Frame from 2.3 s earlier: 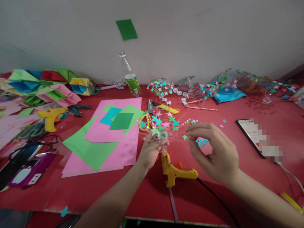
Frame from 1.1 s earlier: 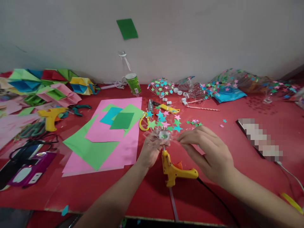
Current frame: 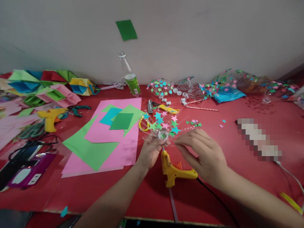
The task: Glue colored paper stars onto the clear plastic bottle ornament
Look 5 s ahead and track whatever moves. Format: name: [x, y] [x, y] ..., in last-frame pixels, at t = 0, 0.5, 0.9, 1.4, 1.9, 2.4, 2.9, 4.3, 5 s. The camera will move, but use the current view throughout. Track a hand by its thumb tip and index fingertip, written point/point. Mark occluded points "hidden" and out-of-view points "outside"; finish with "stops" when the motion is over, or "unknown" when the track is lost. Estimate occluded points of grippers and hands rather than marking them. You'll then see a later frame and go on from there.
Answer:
right hand: [180, 146]/[175, 146] [187, 146]/[182, 143] [186, 143]/[180, 139] [179, 148]/[175, 151] [184, 145]/[179, 147] [181, 144]/[179, 142] [182, 148]/[174, 147] [181, 147]/[178, 150] [180, 150]/[173, 152]

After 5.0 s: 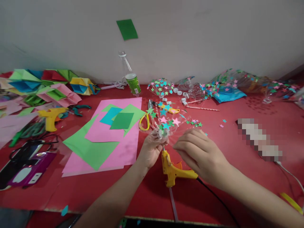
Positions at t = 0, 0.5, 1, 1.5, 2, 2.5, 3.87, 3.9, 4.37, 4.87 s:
clear plastic bottle ornament with paper stars: [164, 125] [166, 130] [166, 130] [166, 130] [165, 131] [161, 127] [165, 132] stops
left hand: [167, 138]/[164, 133] [168, 144]/[166, 137] [167, 142]/[163, 141] [166, 142]/[164, 138] [165, 143]/[162, 142] [164, 138]/[160, 141] [169, 144]/[163, 144] [169, 145]/[163, 144] [168, 142]/[161, 145] [169, 143]/[164, 139]
right hand: [181, 150]/[174, 152] [183, 148]/[176, 150] [179, 146]/[176, 142] [181, 151]/[176, 152] [177, 150]/[173, 144] [187, 153]/[178, 143] [182, 151]/[174, 148] [182, 151]/[174, 148] [179, 150]/[171, 145] [180, 154]/[171, 153]

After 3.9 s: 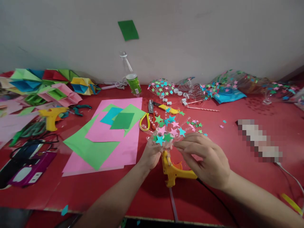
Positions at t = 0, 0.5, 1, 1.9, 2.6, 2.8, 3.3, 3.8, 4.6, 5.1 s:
clear plastic bottle ornament with paper stars: [166, 132] [165, 130] [165, 131] [161, 127] [163, 126] [162, 126] [167, 130] stops
left hand: [170, 145]/[163, 145] [169, 142]/[162, 145] [170, 144]/[165, 139] [168, 139]/[164, 137] [167, 138]/[166, 135] [169, 138]/[167, 135] [172, 142]/[167, 141] [169, 140]/[165, 137] [168, 139]/[164, 138] [170, 141]/[166, 140]
right hand: [182, 151]/[175, 148] [180, 150]/[172, 145] [181, 154]/[172, 153] [188, 153]/[181, 150] [177, 153]/[174, 155] [177, 155]/[173, 157] [184, 150]/[178, 152] [179, 150]/[173, 147] [178, 151]/[171, 145] [180, 154]/[172, 150]

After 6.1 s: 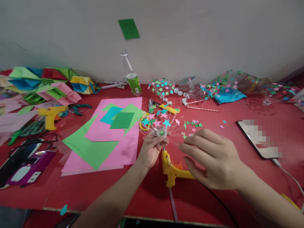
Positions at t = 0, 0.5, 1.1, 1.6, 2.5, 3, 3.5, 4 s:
clear plastic bottle ornament with paper stars: [161, 124] [162, 125] [167, 128] [165, 126] [165, 126] [165, 127] [164, 127] [162, 125]
left hand: [166, 137]/[164, 133] [168, 138]/[166, 135] [171, 140]/[166, 141] [169, 140]/[166, 136] [169, 140]/[165, 136] [170, 140]/[165, 138] [170, 140]/[167, 138] [167, 138]/[166, 136]
right hand: [187, 155]/[180, 150] [179, 153]/[176, 154] [185, 150]/[181, 151] [181, 149]/[176, 150] [181, 149]/[174, 146] [180, 152]/[173, 150] [178, 149]/[175, 146] [194, 144]/[189, 143]

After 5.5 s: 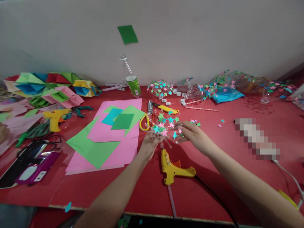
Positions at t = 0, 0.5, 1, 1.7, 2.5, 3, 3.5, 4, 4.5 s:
yellow hot glue gun with orange trigger: [171, 170] [171, 170] [171, 170] [171, 170] [171, 170] [171, 170] [169, 167] [179, 164] [190, 154]
small blue paper star: hidden hidden hidden hidden [177, 153] [174, 154] [163, 143] [151, 133] [160, 138]
left hand: [166, 136]/[157, 136] [161, 136]/[158, 122] [158, 135]/[155, 123] [162, 140]/[164, 138] [177, 154]/[177, 162] [172, 156]/[172, 162] [161, 145]/[161, 152] [150, 135]/[152, 140] [158, 140]/[159, 146]
right hand: [178, 127]/[172, 127] [179, 126]/[178, 128] [179, 122]/[176, 123] [196, 140]/[196, 142] [180, 155]/[176, 153] [178, 153]/[176, 150] [180, 171]/[174, 161] [181, 167]/[177, 157] [181, 162]/[182, 162]

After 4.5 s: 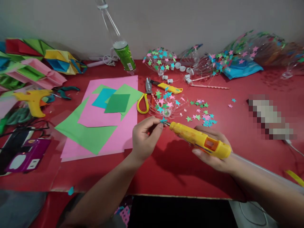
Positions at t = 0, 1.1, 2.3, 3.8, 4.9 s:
yellow hot glue gun with orange trigger: [203, 140] [204, 139] [175, 147] stops
small blue paper star: [163, 121] [164, 120] [172, 128] [167, 124] [166, 122]
left hand: [161, 124]/[163, 131] [161, 124]/[163, 130] [171, 129]/[171, 137] [163, 126]/[164, 120] [165, 124]/[165, 123]
right hand: [191, 149]/[193, 149] [192, 148]/[195, 148] [185, 136]/[182, 136] [173, 125]/[173, 128] [170, 122]/[171, 123]

